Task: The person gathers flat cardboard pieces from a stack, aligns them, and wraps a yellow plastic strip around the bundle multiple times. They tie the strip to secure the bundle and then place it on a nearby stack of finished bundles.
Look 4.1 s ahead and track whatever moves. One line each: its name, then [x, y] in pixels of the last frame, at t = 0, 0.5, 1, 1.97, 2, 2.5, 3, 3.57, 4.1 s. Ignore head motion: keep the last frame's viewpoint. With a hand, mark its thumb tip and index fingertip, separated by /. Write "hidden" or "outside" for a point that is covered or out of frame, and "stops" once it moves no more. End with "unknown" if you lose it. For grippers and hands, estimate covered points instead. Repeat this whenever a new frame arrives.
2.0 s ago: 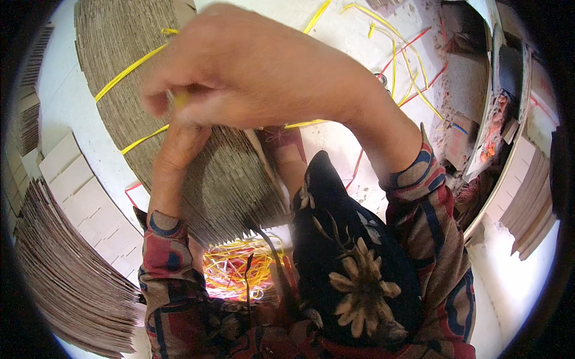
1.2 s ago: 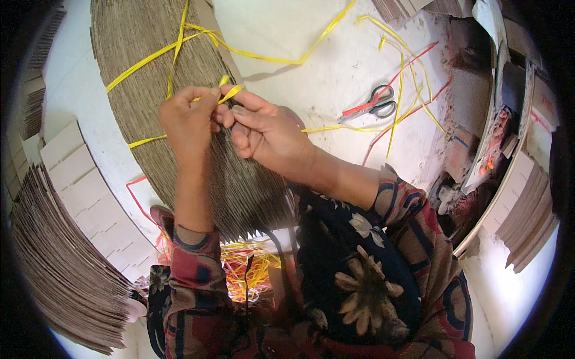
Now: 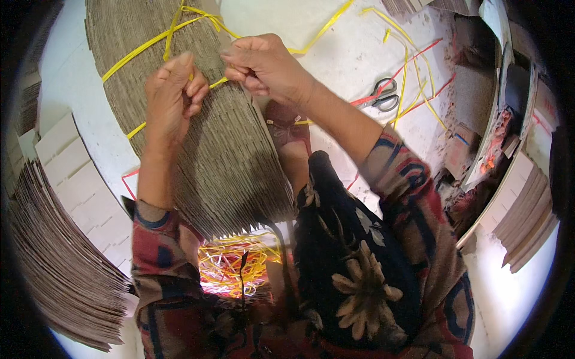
yellow plastic strip: [216, 84] [162, 108] [153, 113] [202, 107] [203, 107] [203, 107] [212, 101] [215, 99] [222, 95]
left hand: [186, 57]/[185, 86] [132, 94]/[135, 115] [132, 93]/[138, 114] [183, 104]/[178, 120] [183, 103]/[178, 120] [177, 102]/[174, 121] [283, 25]/[258, 44] [194, 92]/[195, 75] [214, 99]/[218, 86]
right hand: [232, 57]/[234, 72] [224, 89]/[232, 81] [159, 98]/[167, 111] [242, 58]/[244, 76] [242, 57]/[244, 75] [221, 61]/[239, 74] [224, 81]/[221, 86] [227, 82]/[221, 77] [231, 96]/[227, 92]

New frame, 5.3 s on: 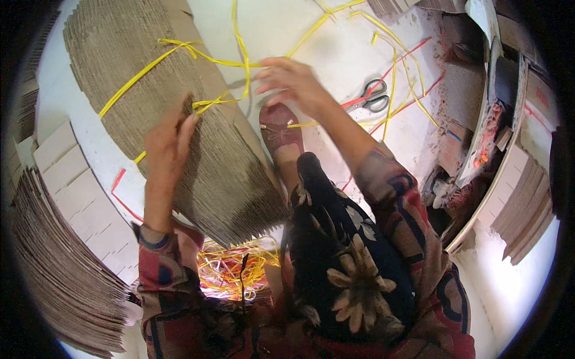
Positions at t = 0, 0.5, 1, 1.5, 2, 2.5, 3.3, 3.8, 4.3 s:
black-handled scissors: [369, 98] [364, 99] [366, 114] [300, 114] [258, 106] [291, 115] [226, 56] [277, 63] [288, 85]
yellow plastic strip: [202, 106] [215, 103] [204, 115] [207, 107] [211, 105] [192, 123] stops
yellow plastic strip offcuts: hidden hidden hidden hidden hidden [258, 3] outside [347, 33] [325, 32]
left hand: [195, 117]/[191, 98] [215, 121]/[209, 98] [246, 105]/[246, 105] [230, 25]/[229, 36] [262, 20]/[262, 32] [241, 57]/[239, 57] outside/[219, 14] [371, 126]/[368, 107] [138, 150]/[124, 141]
right hand: [278, 68]/[272, 68] [377, 107]/[375, 99] [368, 124]/[365, 122] [295, 139]/[288, 111] [253, 132]/[265, 107] [281, 135]/[289, 116] [216, 81]/[236, 59] [262, 83]/[279, 73] [295, 78]/[293, 69]

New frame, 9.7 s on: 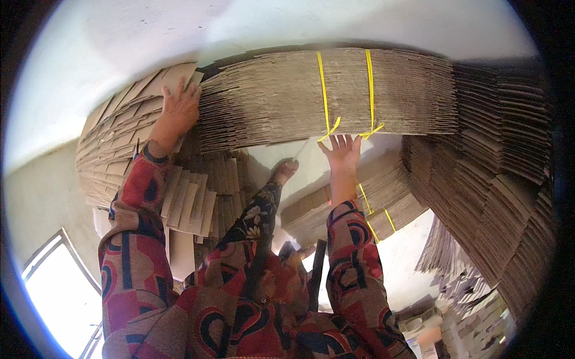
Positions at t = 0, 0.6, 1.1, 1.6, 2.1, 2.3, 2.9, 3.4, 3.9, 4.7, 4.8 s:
cardboard bundle with red and yellow straps: [355, 202] [355, 202] [355, 202] [355, 202] [355, 202] [355, 202] [355, 202] [342, 191] [346, 209] [453, 271] [464, 237]
yellow plastic strip: [325, 99] [315, 92] [315, 96] [319, 97] [317, 92] [324, 111] [324, 111] [324, 111] [324, 111] hidden hidden
left hand: [190, 105]/[197, 88] [238, 75]/[240, 52] [311, 71]/[310, 44] [313, 71]/[314, 51] [310, 55]/[317, 27] [336, 116]/[340, 91] [344, 195]/[335, 174] [335, 187]/[329, 174] [332, 204]/[331, 187] [465, 279]/[480, 127] [509, 209]/[496, 74]
right hand: [362, 135]/[346, 131] [356, 130]/[344, 124] [364, 131]/[346, 122] [365, 131]/[349, 123] [360, 128]/[348, 119] [344, 174]/[344, 169] [357, 212]/[361, 213] [348, 198]/[348, 201] [336, 228]/[347, 232] [425, 282]/[434, 255] [436, 254]/[431, 230]

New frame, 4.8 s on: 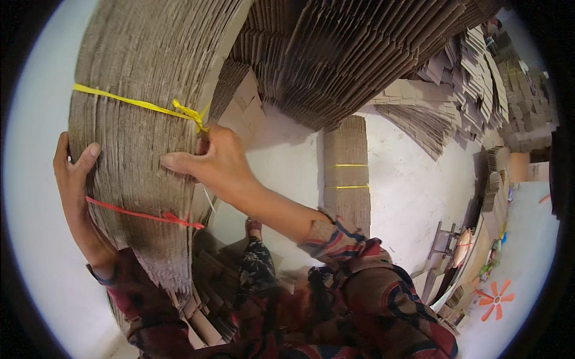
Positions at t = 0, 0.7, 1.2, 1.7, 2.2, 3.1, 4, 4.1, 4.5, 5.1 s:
cardboard bundle with red and yellow straps: [144, 144] [150, 141] [161, 141] [173, 145] stops
cardboard bundle with two yellow straps: [349, 175] [349, 175] [349, 175] [349, 175] [349, 175] [336, 193] [286, 226] [259, 210] [107, 151] [133, 140]
left hand: [95, 142]/[87, 130] [126, 137]/[114, 127] [140, 134]/[128, 123] [149, 139]/[140, 124] [325, 206]/[316, 192] [330, 187]/[319, 175] [298, 276]/[296, 238] [241, 289]/[225, 247] [68, 167]/[53, 141] [107, 136]/[101, 111]
right hand: [169, 161]/[196, 152] [164, 148]/[179, 156] [168, 148]/[184, 153] [329, 206]/[333, 204] [359, 214]/[369, 210] [344, 202]/[337, 201] [285, 251]/[269, 250] [259, 248]/[241, 248] [161, 177]/[144, 188] [169, 140]/[164, 156]

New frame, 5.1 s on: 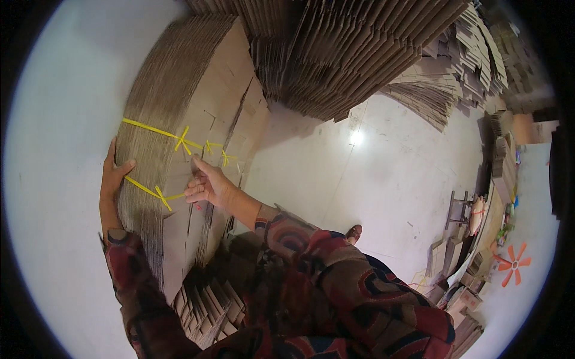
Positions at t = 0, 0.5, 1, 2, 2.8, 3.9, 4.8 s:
cardboard bundle with two yellow straps: [162, 162] [169, 146] [169, 146] hidden hidden hidden hidden
left hand: [133, 163]/[119, 139] [175, 189]/[166, 146] [274, 196]/[261, 168] [429, 204]/[432, 206] [443, 274]/[444, 271] [362, 347]/[365, 338] [356, 353]/[354, 352]
right hand: [197, 156]/[192, 170] [303, 188]/[294, 187] [375, 270]/[367, 270] [369, 288]/[370, 286] [391, 312]/[391, 311] [401, 333]/[402, 328] [403, 333]/[404, 330]

